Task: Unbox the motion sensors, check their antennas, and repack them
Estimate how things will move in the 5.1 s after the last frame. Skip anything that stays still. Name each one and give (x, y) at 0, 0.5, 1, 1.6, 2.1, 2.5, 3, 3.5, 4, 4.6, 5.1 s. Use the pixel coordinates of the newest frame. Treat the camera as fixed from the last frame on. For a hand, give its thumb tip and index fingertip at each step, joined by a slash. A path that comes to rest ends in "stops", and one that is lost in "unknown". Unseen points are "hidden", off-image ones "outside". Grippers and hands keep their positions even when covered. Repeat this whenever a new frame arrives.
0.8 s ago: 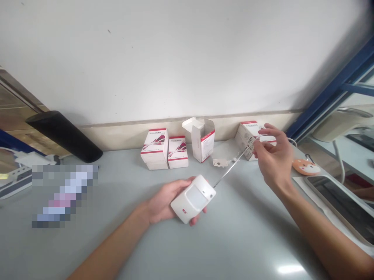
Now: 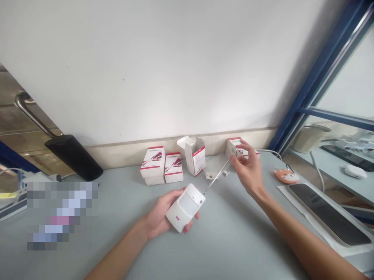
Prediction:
white motion sensor with antenna: (185, 208) (184, 203) (179, 202) (184, 198) (181, 196) (182, 197) (181, 201) (183, 202) (189, 211) (191, 208) (186, 200)
clear plastic bag: (215, 166) (215, 166) (215, 166) (213, 168) (223, 159) (217, 177) (215, 169) (212, 177) (214, 177) (211, 176) (201, 171)
left hand: (185, 190)/(197, 201) (181, 187)/(194, 194) (175, 186)/(188, 195) (180, 187)/(191, 188) (177, 186)/(186, 185) (177, 186)/(190, 186) (175, 188)/(190, 192) (178, 188)/(194, 196) (183, 192)/(202, 193) (183, 187)/(193, 182) (182, 186)/(195, 186)
right hand: (231, 155)/(236, 150) (218, 173)/(219, 165) (206, 200)/(202, 190) (212, 175)/(209, 170) (237, 161)/(236, 157) (230, 160)/(231, 160) (230, 153)/(230, 154) (225, 163)/(226, 166) (229, 161)/(229, 164) (226, 163)/(226, 166) (225, 164)/(222, 160)

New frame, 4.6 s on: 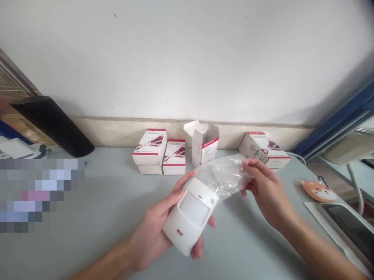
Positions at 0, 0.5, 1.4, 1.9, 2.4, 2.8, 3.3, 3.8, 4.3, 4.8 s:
white motion sensor with antenna: (191, 215) (186, 204) (195, 217) (196, 217) (198, 219) (200, 206) (204, 185) (204, 186) (209, 192) (208, 196)
clear plastic bag: (221, 176) (211, 169) (209, 181) (214, 182) (212, 183) (217, 186) (213, 175) (209, 181) (214, 181) (212, 187)
left hand: (184, 187)/(197, 180) (183, 185)/(200, 186) (189, 197)/(211, 220) (192, 193)/(201, 206) (195, 209)/(189, 195) (197, 211)/(195, 190) (195, 197)/(194, 181) (199, 207)/(197, 181) (201, 214)/(195, 186) (203, 225)/(197, 196)
right hand: (245, 164)/(244, 166) (247, 165)/(241, 159) unknown

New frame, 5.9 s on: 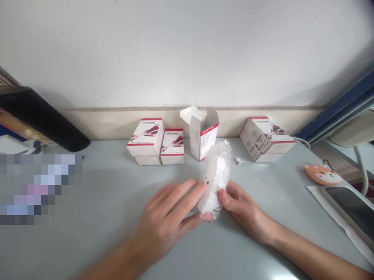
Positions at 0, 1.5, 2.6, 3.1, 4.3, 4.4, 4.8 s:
white motion sensor with antenna: (213, 185) (203, 189) (191, 180) (199, 176) (200, 177) (202, 182) (194, 208)
clear plastic bag: (214, 178) (205, 186) (198, 180) (203, 174) (203, 176) (204, 181) (195, 208)
left hand: (205, 210)/(206, 189) (208, 207)/(203, 185) (194, 187)/(178, 156) (190, 187)/(189, 168) (187, 178)/(184, 191) (184, 172)/(187, 198) (184, 173)/(184, 198)
right hand: (217, 190)/(201, 188) (205, 204)/(203, 194) (217, 179)/(224, 188) (226, 170)/(228, 176) (227, 165)/(232, 185) (232, 171)/(233, 185) (208, 246)/(228, 220)

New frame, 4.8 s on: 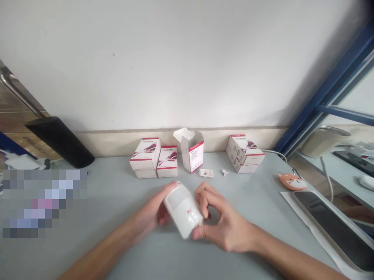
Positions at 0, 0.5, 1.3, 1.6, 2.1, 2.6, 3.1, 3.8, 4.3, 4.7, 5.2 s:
white motion sensor with antenna: (183, 210) (185, 199) (236, 174) (209, 185) (198, 199) (195, 205) (196, 203) hidden hidden hidden hidden
clear plastic bag: (184, 210) (185, 196) (238, 168) (210, 179) (199, 197) (195, 204) (197, 201) hidden hidden hidden hidden
red and white detector box: (192, 152) (192, 152) (205, 185) (198, 209) (202, 213) (199, 210) (199, 206) (196, 205) (197, 197) (198, 195) (197, 188)
right hand: (192, 237)/(208, 217) (193, 226)/(184, 190) (218, 205)/(262, 174) (209, 219)/(225, 172) (208, 207)/(213, 187) (209, 214)/(197, 193) (211, 215)/(219, 200) (211, 209)/(200, 194) (212, 204)/(206, 183) (211, 187)/(207, 167) (212, 178)/(202, 175)

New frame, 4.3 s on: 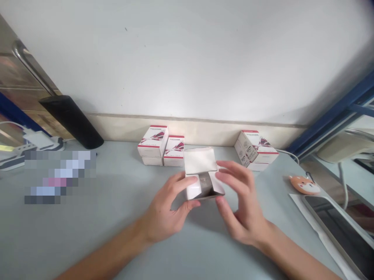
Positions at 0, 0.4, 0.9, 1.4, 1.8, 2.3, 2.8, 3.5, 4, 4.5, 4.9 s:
red and white detector box: (204, 188) (205, 186) (204, 179) (203, 179) (206, 178) (205, 179) (204, 180) (204, 181) (206, 184) (204, 196) (202, 195)
left hand: (193, 199)/(195, 181) (192, 199)/(196, 179) (174, 168)/(167, 148) (180, 172)/(175, 155) (183, 175)/(185, 160) (181, 174)/(179, 155) (182, 175)/(182, 159) (173, 165)/(175, 153) (191, 192)/(197, 176) (191, 195)/(190, 175) (189, 194)/(196, 185)
right hand: (219, 196)/(217, 175) (220, 181)/(217, 159) (222, 171)/(210, 167) (220, 174)/(215, 157) (223, 170)/(219, 155) (223, 172)/(217, 157) (221, 176)/(214, 161) (222, 176)/(214, 168) (223, 182)/(216, 173) (221, 187)/(213, 179) (217, 195)/(205, 187)

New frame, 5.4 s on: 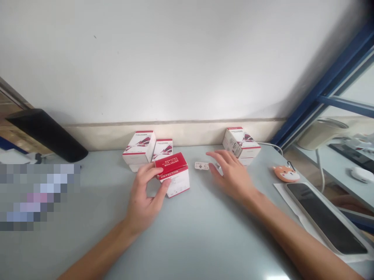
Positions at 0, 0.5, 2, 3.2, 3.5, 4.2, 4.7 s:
red and white detector box: (174, 174) (180, 180) (186, 198) (179, 207) (180, 199) stops
white mounting bracket plate: (202, 166) (204, 167) (215, 175) (170, 195) (172, 188) (180, 193) (178, 194)
small white swivel mount: hidden hidden hidden hidden hidden (223, 162) (191, 194)
left hand: (166, 182)/(161, 171) (169, 192)/(169, 177) (178, 219)/(194, 206) (178, 209)/(169, 198) (174, 205)/(176, 183) (173, 207)/(184, 194) (176, 209)/(189, 195)
right hand: (213, 164)/(207, 155) (210, 170)/(206, 167) (204, 173)/(202, 168) (176, 192)/(181, 200) (204, 180)/(192, 181) (223, 162)/(218, 162) (193, 204)/(189, 203)

